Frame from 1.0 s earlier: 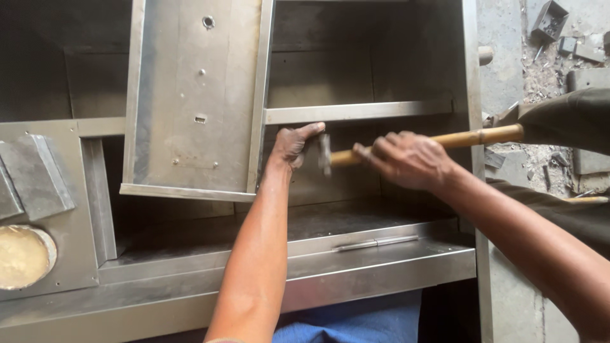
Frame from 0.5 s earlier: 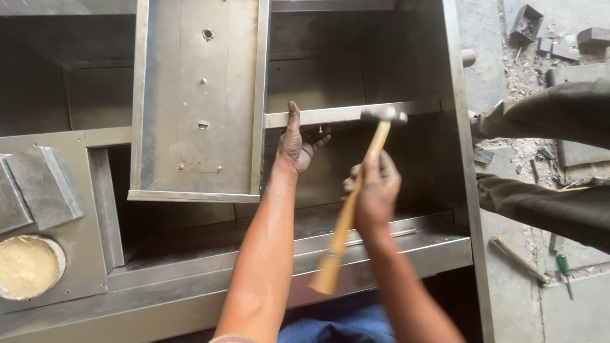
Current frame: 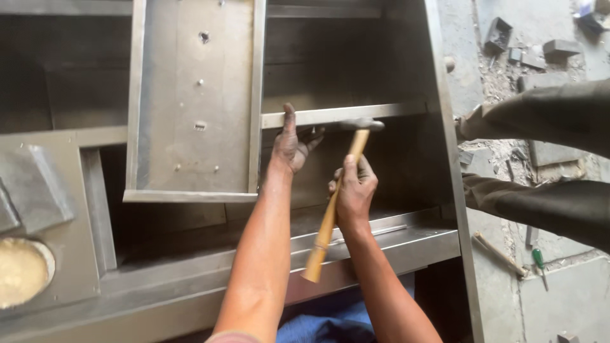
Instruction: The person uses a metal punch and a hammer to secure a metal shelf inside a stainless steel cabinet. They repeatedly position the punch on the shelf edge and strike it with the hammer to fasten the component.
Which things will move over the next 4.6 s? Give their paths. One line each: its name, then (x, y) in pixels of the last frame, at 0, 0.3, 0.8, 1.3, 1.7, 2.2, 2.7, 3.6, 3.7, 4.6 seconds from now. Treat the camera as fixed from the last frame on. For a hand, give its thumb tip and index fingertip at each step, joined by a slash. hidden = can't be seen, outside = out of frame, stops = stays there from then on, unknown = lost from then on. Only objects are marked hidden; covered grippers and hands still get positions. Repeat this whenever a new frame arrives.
wooden-handled ball-peen hammer: (339, 198) (368, 178) (377, 169) (377, 169) (362, 157) (345, 198) (353, 206) (337, 181) (326, 162) (238, 184)
left hand: (284, 106)/(304, 112) (301, 109)/(306, 116) (301, 116)/(303, 119) (300, 117)/(303, 123) (291, 110)/(290, 117) (223, 224)/(213, 212) (227, 259)/(208, 249) (225, 235)/(202, 228) (228, 233)/(201, 223) outside
right hand: (343, 153)/(336, 161) (363, 150)/(364, 145) (366, 172)/(393, 144) (373, 216)/(390, 198) (352, 139)/(359, 136) (320, 180)/(316, 170) (334, 180)/(332, 178) (327, 151)/(331, 159) (310, 152)/(317, 136) outside

